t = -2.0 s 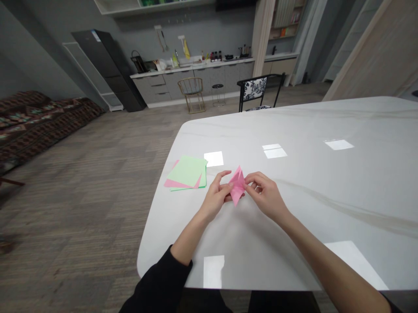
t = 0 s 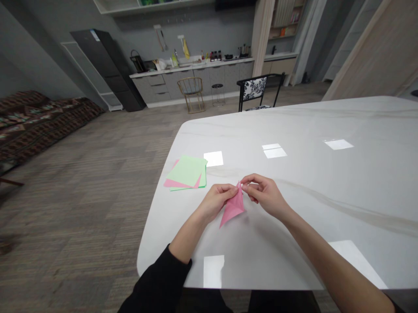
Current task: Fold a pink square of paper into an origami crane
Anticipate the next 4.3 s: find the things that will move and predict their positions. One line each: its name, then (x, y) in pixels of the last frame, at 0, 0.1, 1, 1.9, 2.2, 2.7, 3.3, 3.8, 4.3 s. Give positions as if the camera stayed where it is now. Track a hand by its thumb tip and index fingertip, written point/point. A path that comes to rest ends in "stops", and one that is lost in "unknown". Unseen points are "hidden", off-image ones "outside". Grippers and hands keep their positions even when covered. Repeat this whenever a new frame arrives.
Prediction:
left hand: (240, 189)/(241, 196) (240, 189)/(241, 197) (242, 194)/(240, 195) (239, 187)/(238, 186) (241, 189)/(239, 185) (237, 183)/(233, 184) (233, 183)/(232, 182) (230, 189)/(233, 187) (228, 193)/(228, 193)
right hand: (244, 186)/(242, 185) (243, 187)/(242, 187) (243, 193)/(245, 197) (243, 189)/(240, 187) (243, 190)/(242, 191) (237, 194)/(239, 191) (239, 191)/(242, 195) (239, 194)/(241, 198) (237, 196)/(239, 198)

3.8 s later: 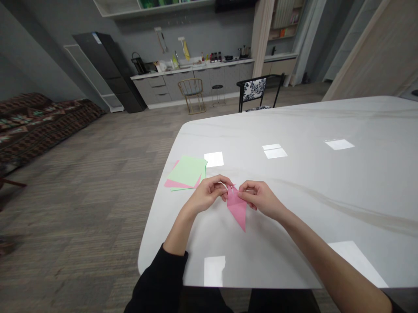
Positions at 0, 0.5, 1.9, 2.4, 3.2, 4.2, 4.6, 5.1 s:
pink origami crane: (237, 206) (235, 207) (237, 202) (238, 194) (235, 180) stops
right hand: (238, 194)/(241, 197) (237, 196)/(239, 198) (239, 187)/(242, 194) (243, 187)/(241, 191) (239, 186)/(240, 185) (241, 183)/(247, 184) (241, 185)/(244, 175) (244, 182)/(243, 178)

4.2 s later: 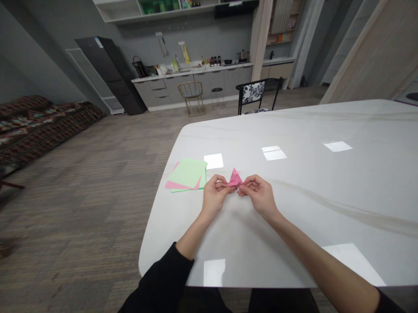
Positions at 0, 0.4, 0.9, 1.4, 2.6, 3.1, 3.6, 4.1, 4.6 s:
pink origami crane: (235, 179) (236, 181) (235, 182) (238, 190) (232, 181) (234, 178) (233, 179) stops
left hand: (236, 187)/(226, 184) (235, 188)/(227, 182) (235, 189)/(230, 186) (236, 191)/(231, 190) (234, 187)/(232, 187) (234, 187)/(230, 177) (235, 187)/(235, 185) (233, 189)/(235, 188) (232, 187)/(229, 180)
right hand: (240, 185)/(246, 185) (240, 186)/(243, 176) (242, 183)/(242, 179) (237, 188)/(239, 191) (240, 187)/(236, 186) (240, 185)/(239, 184) (238, 187)/(239, 186) (238, 189)/(243, 186) (243, 183)/(241, 182)

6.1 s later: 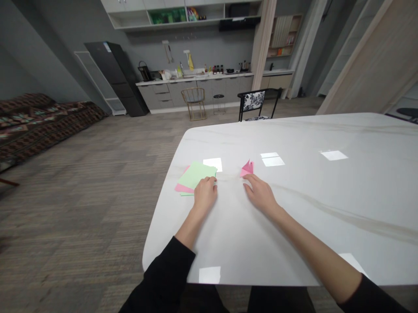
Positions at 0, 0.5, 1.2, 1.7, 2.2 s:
stack of green and pink paper squares: (196, 177) (205, 183) (220, 195) (224, 197) (225, 197)
left hand: (213, 187)/(217, 182) (225, 193)/(223, 187) (228, 194)/(225, 183) unknown
right hand: (247, 184)/(243, 178) (239, 190)/(235, 179) (235, 195)/(239, 191) (237, 193)/(239, 189) (239, 186)/(239, 185)

